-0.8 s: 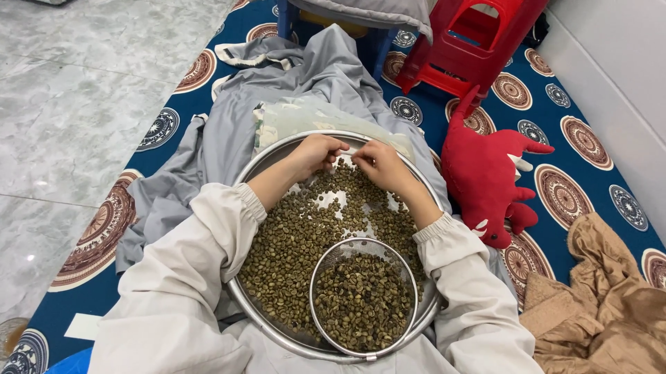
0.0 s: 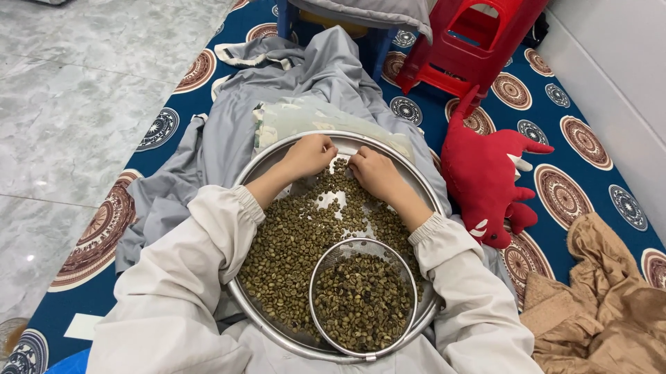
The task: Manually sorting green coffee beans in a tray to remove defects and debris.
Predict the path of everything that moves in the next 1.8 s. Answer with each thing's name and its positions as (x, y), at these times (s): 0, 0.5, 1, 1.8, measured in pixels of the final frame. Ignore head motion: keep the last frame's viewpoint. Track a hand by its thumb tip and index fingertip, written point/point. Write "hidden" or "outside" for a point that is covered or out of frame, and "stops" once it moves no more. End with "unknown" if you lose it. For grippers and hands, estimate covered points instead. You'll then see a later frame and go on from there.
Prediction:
left hand: (333, 153)/(331, 158) (334, 178)/(335, 168) (333, 166)/(332, 164) (336, 167)/(337, 166)
right hand: (353, 165)/(354, 163) (367, 183)/(368, 178) (364, 180)/(363, 177) (357, 162)/(355, 159)

